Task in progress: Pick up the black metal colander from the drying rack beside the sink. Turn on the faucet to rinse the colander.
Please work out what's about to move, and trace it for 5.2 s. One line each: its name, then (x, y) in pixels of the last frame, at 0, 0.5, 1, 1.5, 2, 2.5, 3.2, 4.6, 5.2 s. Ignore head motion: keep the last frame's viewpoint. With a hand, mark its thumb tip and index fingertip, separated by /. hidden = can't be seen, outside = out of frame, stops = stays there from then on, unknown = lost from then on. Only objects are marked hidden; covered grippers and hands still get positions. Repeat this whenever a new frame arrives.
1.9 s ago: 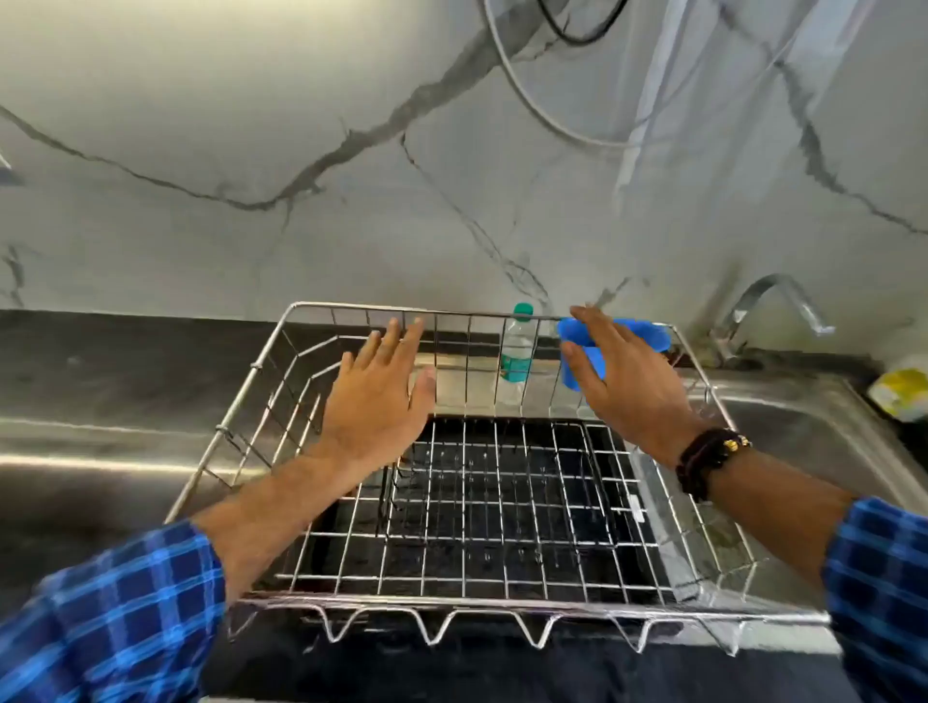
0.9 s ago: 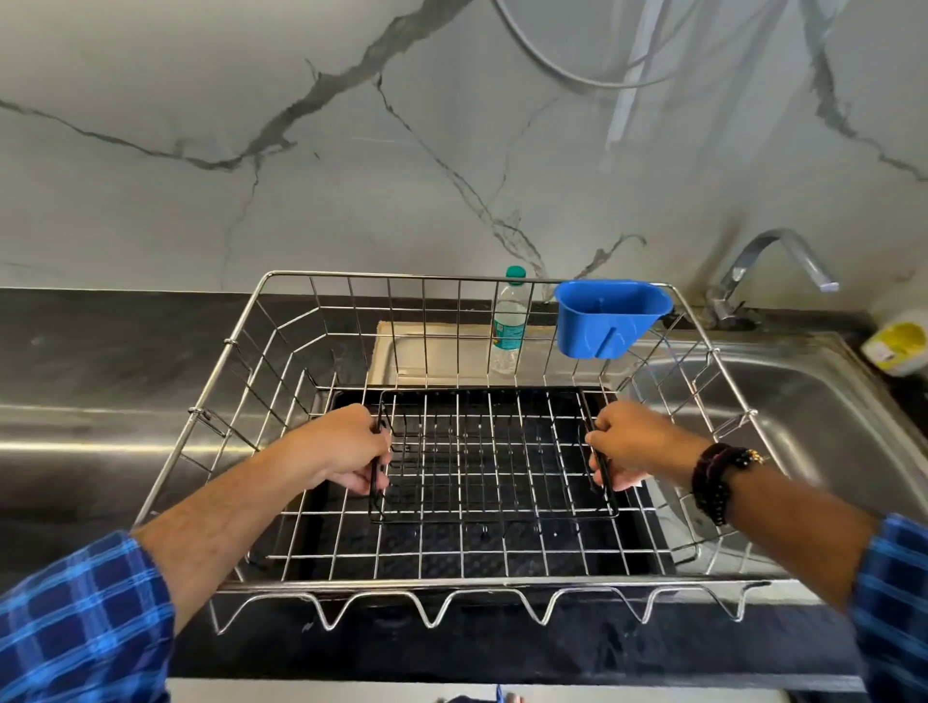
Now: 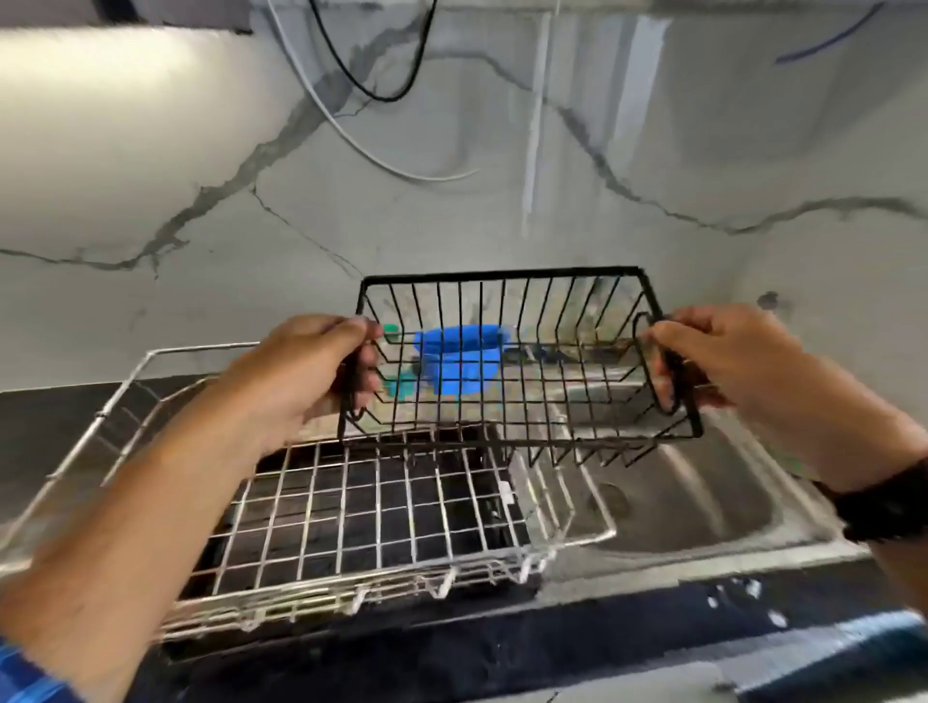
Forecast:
black wire basket colander: (515, 370) (771, 357) (791, 384) (791, 402) (709, 403) (674, 386) stops
left hand: (359, 321)/(383, 334) (592, 319)/(620, 322) (650, 335)/(673, 349) (626, 391)/(647, 393) (578, 397)/(594, 414) (573, 381)/(579, 396) (573, 388)/(580, 405) stops
right hand: (651, 327)/(641, 349) outside/(908, 333) (912, 383)/(891, 381) (849, 385)/(840, 389) (730, 342)/(720, 338) (616, 335)/(615, 340) (607, 335)/(613, 339) (596, 330)/(586, 342) (591, 342)/(587, 351)

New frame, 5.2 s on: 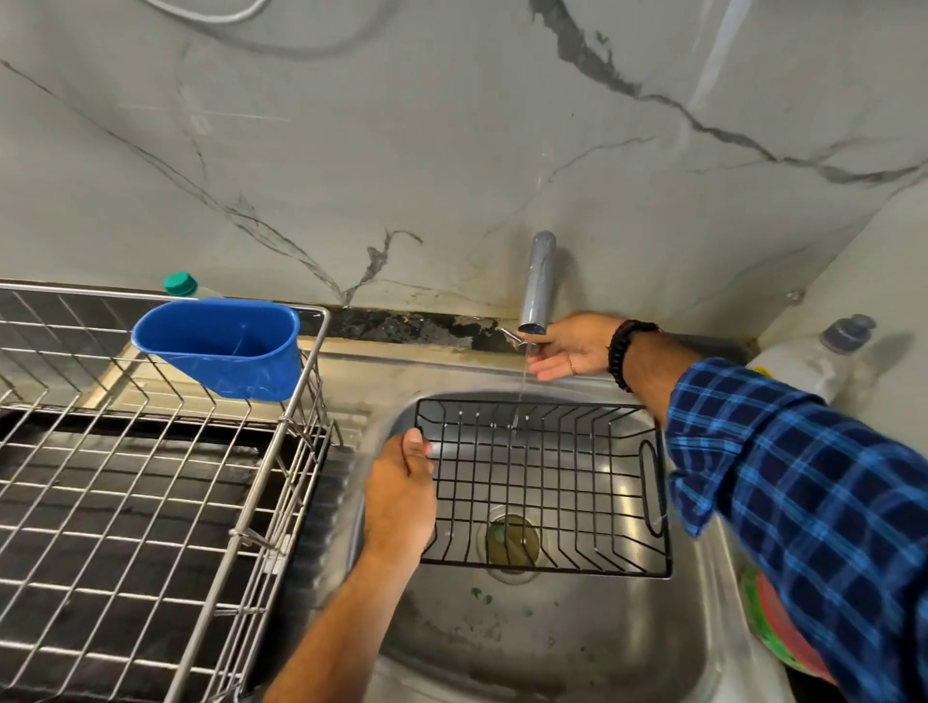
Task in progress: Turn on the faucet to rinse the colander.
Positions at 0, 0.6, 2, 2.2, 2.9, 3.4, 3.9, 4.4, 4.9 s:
black wire basket colander: (539, 487) (536, 462) (601, 448) (580, 434) (583, 440) (601, 445) (621, 424) (616, 415) (607, 413)
left hand: (411, 428)/(434, 454) (416, 409)/(437, 434) (478, 402)/(499, 421) (464, 392)/(482, 413) (460, 398)/(479, 417) (471, 384)/(502, 389) (503, 396)/(530, 392) (502, 362)/(524, 357) (459, 366)/(503, 372)
right hand: (519, 338)/(526, 343) (496, 342)/(521, 341) (509, 453)/(537, 396) (515, 469)/(499, 442) (542, 419)/(556, 379) (593, 413)/(580, 385) (606, 412)/(595, 343) (609, 401)/(590, 343) (559, 377)/(567, 351)

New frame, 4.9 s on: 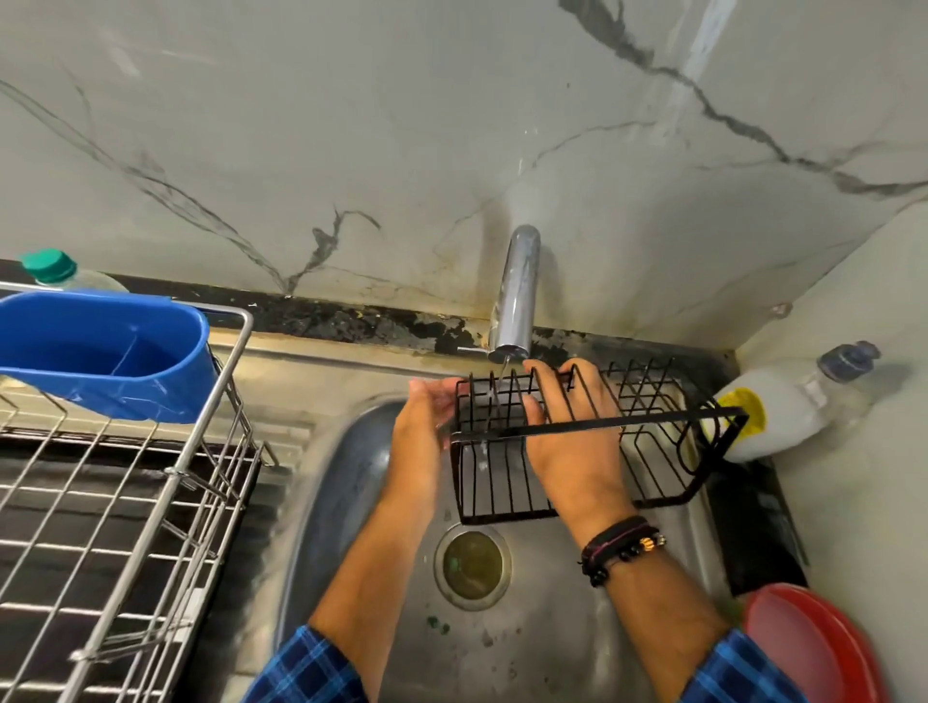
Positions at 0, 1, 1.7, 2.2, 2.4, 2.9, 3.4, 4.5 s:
black wire basket colander: (587, 439) (618, 428) (526, 449) (471, 455) (481, 476) (466, 475) (452, 461) (466, 456)
left hand: (420, 380)/(471, 387) (480, 398)/(481, 389) (412, 420)/(398, 421) (367, 447)/(357, 406) (384, 442)/(385, 397) (350, 453)/(354, 418) (334, 437)/(333, 408) (400, 446)/(397, 426)
right hand: (534, 394)/(544, 364) (573, 403)/(597, 353) (489, 455)/(480, 382) (541, 508)/(519, 475) (560, 444)/(562, 400) (511, 389)/(522, 374) (507, 425)/(522, 424) (542, 423)/(537, 431)

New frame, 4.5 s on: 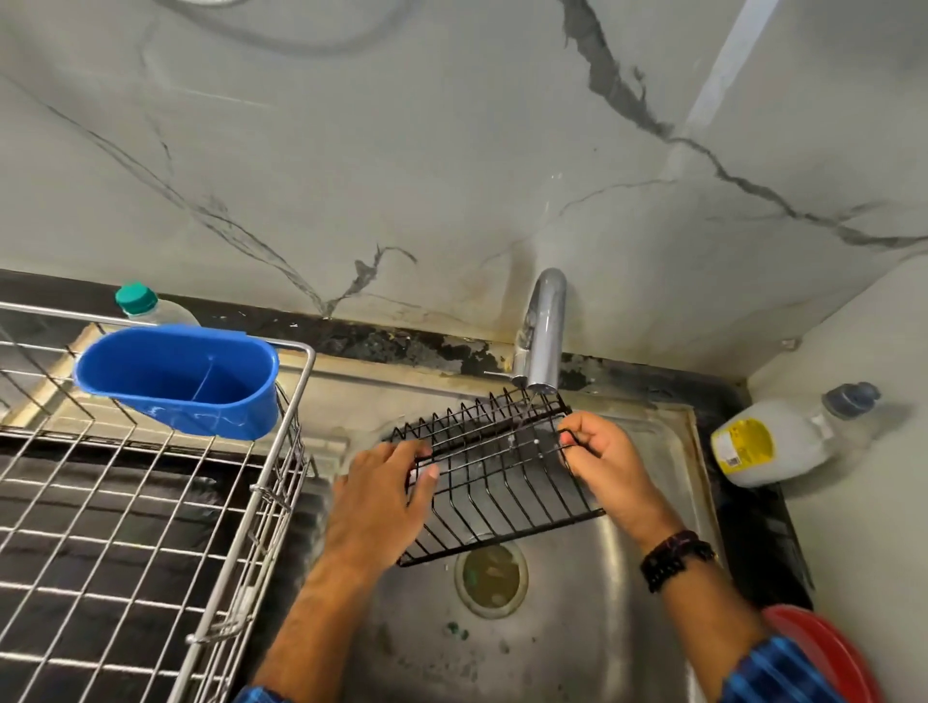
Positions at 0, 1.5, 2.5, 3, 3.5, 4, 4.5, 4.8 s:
black wire basket colander: (493, 475) (504, 478) (503, 487) (498, 449) (505, 432) (491, 418) (524, 445) (546, 437)
left hand: (433, 464)/(429, 445) (505, 431)/(460, 409) (525, 463)/(491, 417) (399, 427)/(418, 416) (449, 417)/(470, 414) (433, 404)/(456, 407) (471, 403)/(490, 399) (484, 395)/(476, 380)
right hand: (563, 447)/(559, 455) (556, 395)/(549, 368) (525, 394)/(533, 371) (522, 354)/(519, 339) (560, 349)/(549, 329) (557, 404)/(537, 407) (571, 488)/(560, 457) (576, 484)/(573, 458)

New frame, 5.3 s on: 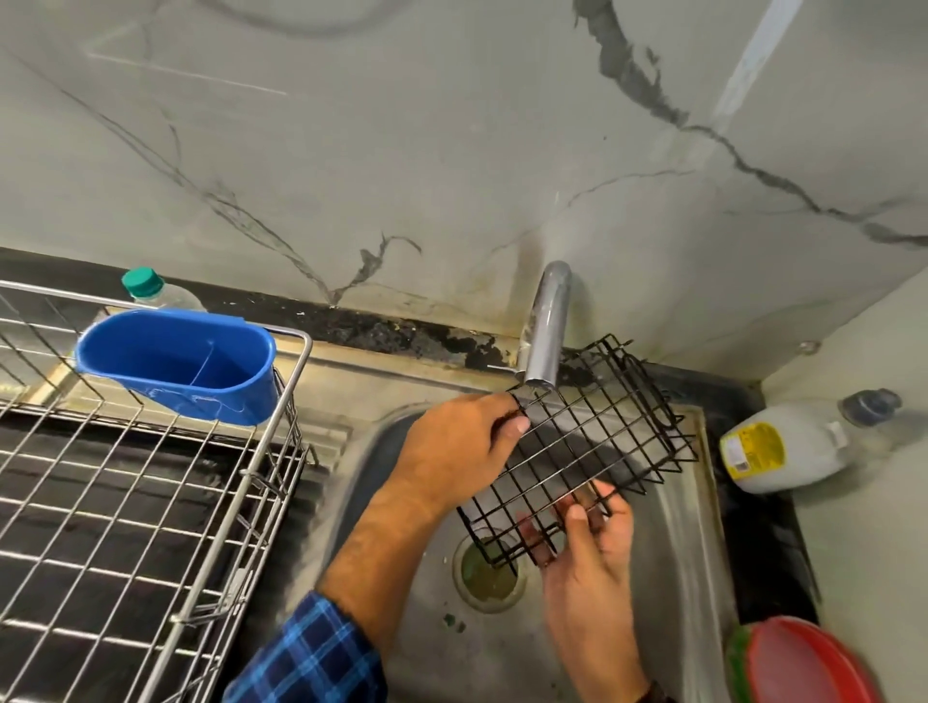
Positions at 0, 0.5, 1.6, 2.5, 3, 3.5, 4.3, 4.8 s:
black wire basket colander: (573, 452) (563, 438) (509, 471) (510, 459) (518, 432) (530, 448) (528, 442) (515, 442)
left hand: (523, 411)/(513, 413) (537, 416)/(521, 410) (519, 477)/(489, 424) (451, 444)/(463, 444) (467, 416)/(478, 410) (503, 415)/(512, 410) (503, 421)/(509, 417) (473, 429)/(483, 424)
right hand: (574, 495)/(587, 477) (620, 522)/(608, 504) (519, 456)/(515, 435) (544, 380)/(528, 368) (569, 408)/(577, 378) (534, 405)/(544, 395) (551, 390)/(561, 366) (585, 409)/(570, 382)

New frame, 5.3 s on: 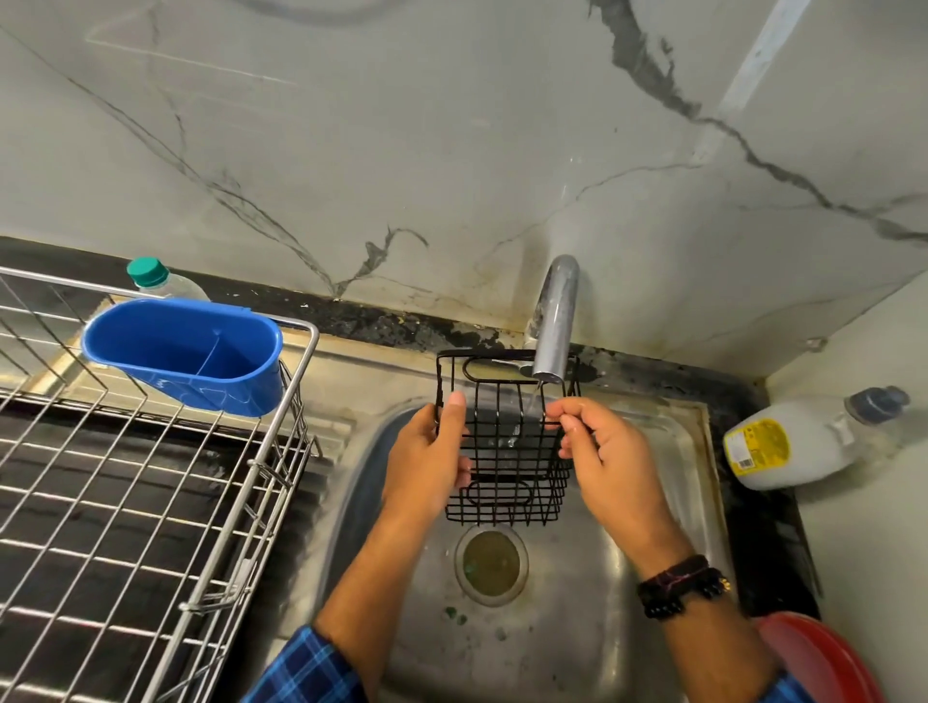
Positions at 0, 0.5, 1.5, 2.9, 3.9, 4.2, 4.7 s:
black wire basket colander: (508, 438) (512, 417) (519, 437) (580, 429) (610, 445) (580, 446) (498, 475)
left hand: (455, 389)/(473, 422) (460, 408)/(491, 412) (494, 421)/(490, 416) (467, 404)/(483, 415) (462, 394)/(475, 364) (439, 392)/(481, 431) (358, 461)/(392, 448)
right hand: (568, 421)/(545, 409) (582, 412)/(575, 402) (561, 412)/(569, 388) (693, 453)/(672, 421) (685, 505)/(729, 450) (656, 527)/(700, 474) (623, 418)/(599, 415)

